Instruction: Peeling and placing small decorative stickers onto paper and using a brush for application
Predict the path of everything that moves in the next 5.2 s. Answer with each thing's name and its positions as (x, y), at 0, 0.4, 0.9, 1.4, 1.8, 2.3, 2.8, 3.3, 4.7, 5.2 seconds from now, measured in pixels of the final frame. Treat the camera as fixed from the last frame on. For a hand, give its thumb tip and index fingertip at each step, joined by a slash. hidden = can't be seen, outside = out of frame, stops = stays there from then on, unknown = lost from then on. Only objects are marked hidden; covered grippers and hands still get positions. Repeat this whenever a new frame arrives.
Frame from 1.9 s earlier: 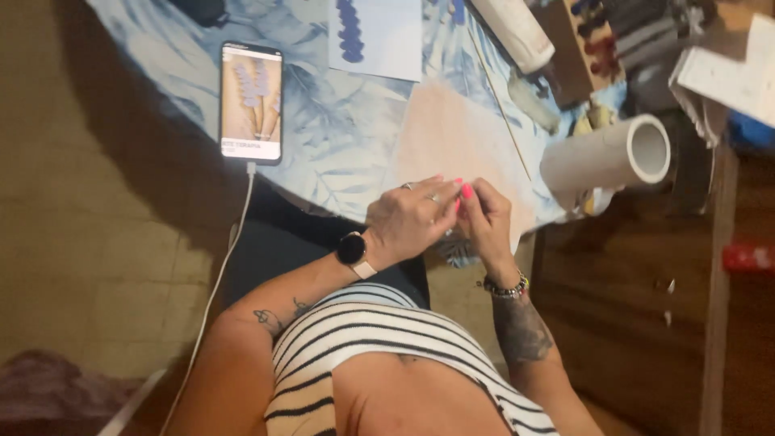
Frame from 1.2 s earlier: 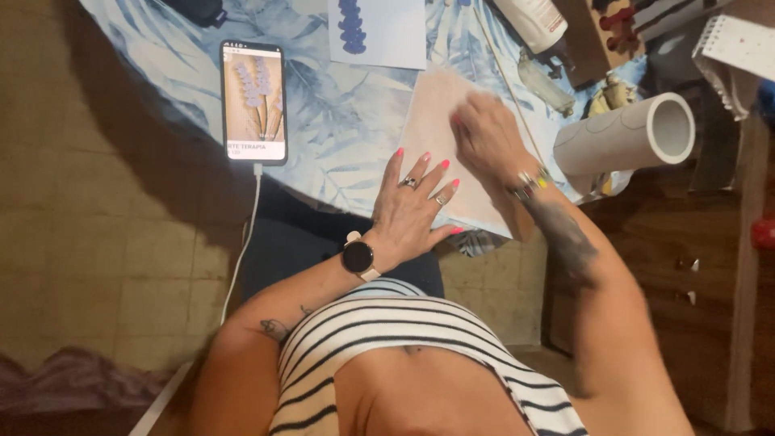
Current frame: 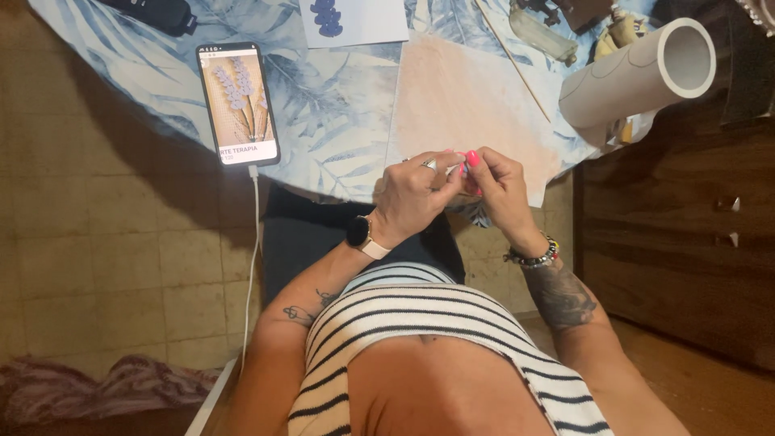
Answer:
small purple petal piece: (465, 165) (459, 153) (456, 156) hidden hidden hidden hidden (454, 132) (453, 127) (455, 122)
left hand: (462, 169)/(460, 162) (455, 168)/(454, 157) (452, 168)/(452, 155) (415, 138)/(427, 118) (363, 122)/(372, 97) (348, 124)/(352, 102) (370, 140)/(380, 113) (448, 136)/(460, 112) (449, 128)/(455, 116) (454, 124)/(461, 106)
right hand: (469, 153)/(465, 180) (470, 142)/(463, 164) (465, 145)/(462, 172) (463, 171)/(456, 155) (432, 202)/(433, 198) (370, 225)/(364, 210) (382, 250)/(379, 253) (457, 139)/(477, 123) (463, 125)/(470, 123) (461, 122)/(465, 118)

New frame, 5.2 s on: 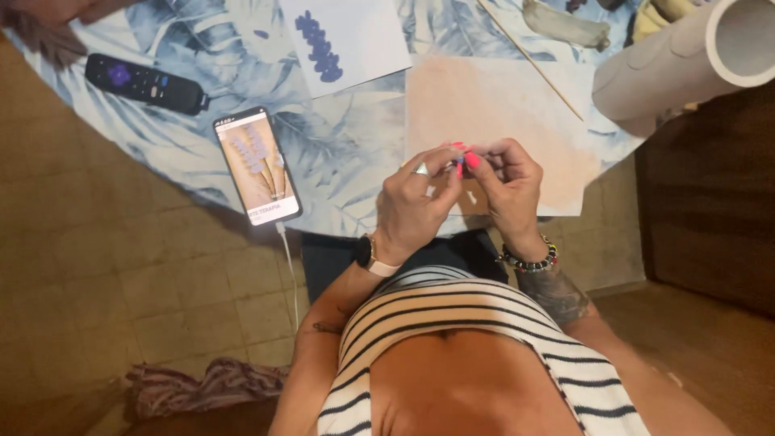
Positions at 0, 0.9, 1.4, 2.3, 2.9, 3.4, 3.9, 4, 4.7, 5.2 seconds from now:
small purple petal piece: (461, 160) (465, 166) (460, 175) hidden hidden hidden hidden hidden hidden (471, 212)
left hand: (459, 168)/(463, 150) (462, 176)/(463, 159) (452, 186)/(453, 176) (435, 245)/(435, 217) (435, 251)/(434, 218) (433, 255)/(440, 215) (432, 257)/(441, 216) (431, 257)/(441, 216) (449, 251)/(447, 216) (466, 230)/(473, 213)
right hand: (470, 154)/(475, 148) (472, 160)/(481, 154) (465, 166)/(461, 195) (418, 159)/(430, 168) (452, 180)/(454, 188) (429, 164)/(438, 167) (433, 168)/(442, 171) (472, 199)/(482, 201) (513, 222)/(518, 215) (479, 209)/(475, 218)

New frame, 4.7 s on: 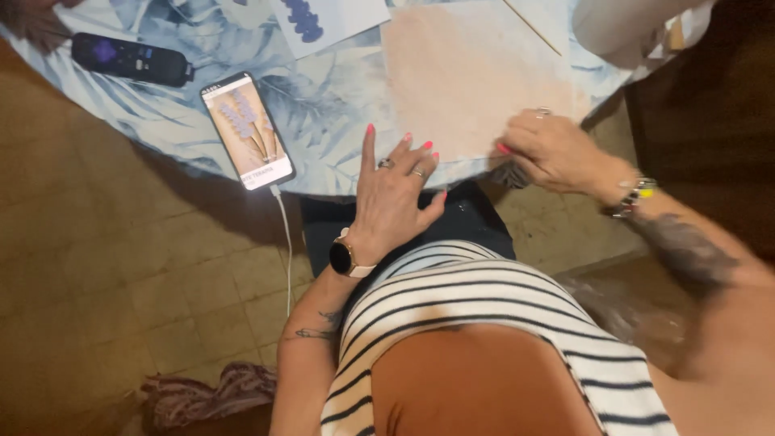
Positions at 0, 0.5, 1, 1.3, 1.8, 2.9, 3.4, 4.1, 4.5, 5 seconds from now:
small purple petal piece: hidden (461, 151) (463, 151) (462, 157) (415, 112) outside outside outside outside outside
left hand: (443, 196)/(438, 159) (457, 165)/(461, 145) (460, 163)/(460, 144) (459, 164)/(463, 146) (406, 119)/(413, 104) outside outside outside outside outside
right hand: (505, 159)/(510, 154) (470, 149)/(467, 162) (470, 153)/(467, 162) (470, 153)/(473, 165) (423, 105)/(435, 99) outside outside outside outside outside

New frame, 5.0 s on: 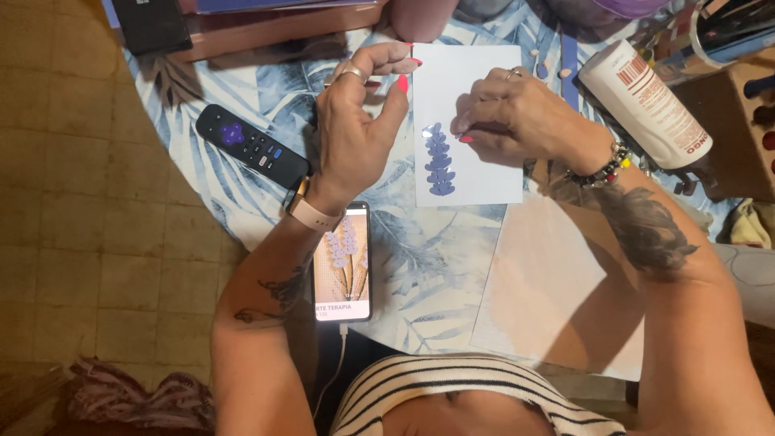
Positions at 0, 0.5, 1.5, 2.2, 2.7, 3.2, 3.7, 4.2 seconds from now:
small purple petal piece: (459, 136) (459, 136) (508, 169) outside (674, 421) (647, 397) (625, 377) (638, 371)
left hand: (398, 87)/(407, 52) (398, 85)/(408, 52) (459, 136)/(461, 130) outside outside (643, 425)/(598, 392) (642, 412)/(635, 376) (630, 394)/(662, 402)
right hand: (465, 136)/(457, 130) (465, 142)/(462, 130) (506, 168)/(522, 164) outside (662, 414)/(623, 382) (631, 387)/(603, 385) (623, 359)/(593, 356) (635, 357)/(602, 360)

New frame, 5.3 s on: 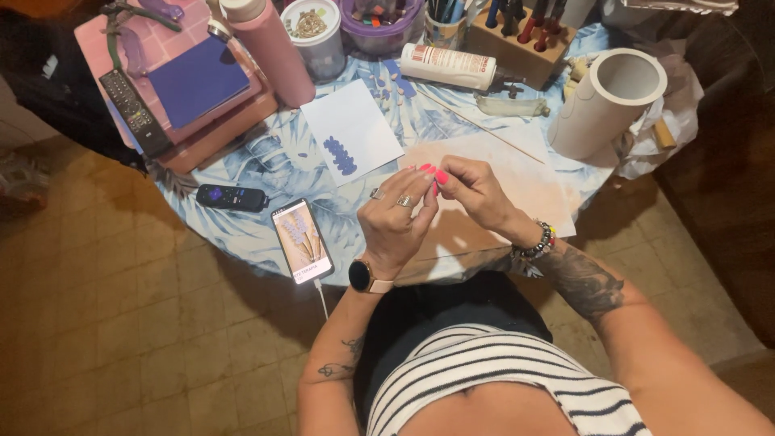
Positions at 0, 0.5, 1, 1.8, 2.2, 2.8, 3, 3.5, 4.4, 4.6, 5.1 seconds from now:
small purple petal piece: (435, 176) hidden hidden hidden (429, 198) (427, 203) (429, 206) hidden hidden hidden hidden
left hand: (433, 185)/(434, 177) (460, 258)/(455, 233) (464, 284)/(458, 246) (465, 281)/(455, 246) (428, 217)/(425, 195) (422, 212)/(424, 205) (425, 214)/(426, 209) (459, 262)/(447, 236) (461, 274)/(446, 235) (466, 284)/(447, 230) (469, 291)/(447, 229)
right hand: (438, 173)/(447, 196) (434, 183)/(441, 183) (424, 191)/(434, 187) (419, 197)/(429, 196) (432, 190)/(434, 209) (432, 194)/(434, 211) (432, 197)/(439, 214) (423, 195)/(432, 195) (444, 215)/(453, 215) (462, 226)/(472, 225) (456, 227)/(462, 226)

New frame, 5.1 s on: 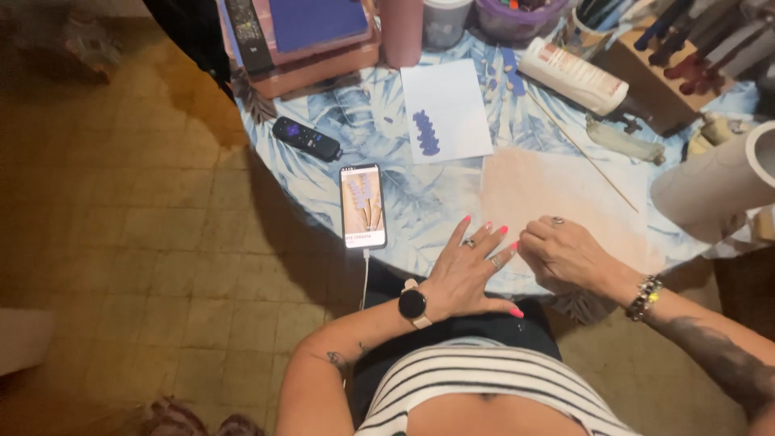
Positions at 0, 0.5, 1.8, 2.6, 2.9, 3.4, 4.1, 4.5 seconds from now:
small purple petal piece: hidden hidden (520, 214) (518, 216) (509, 217) (476, 180) (450, 139) (447, 133)
left hand: (520, 315)/(516, 245) (520, 313)/(516, 244) (518, 226)/(523, 201) (514, 225)/(523, 209) (501, 223)/(507, 212) (472, 188)/(476, 182) (445, 145)/(453, 139) (442, 139)/(450, 131)
right hand: (523, 245)/(529, 246) (521, 244)/(528, 248) (526, 210)/(516, 224) (518, 215)/(525, 214) (515, 218)/(519, 215) (481, 180)/(485, 175) (455, 143)/(458, 136) (452, 137)/(456, 130)

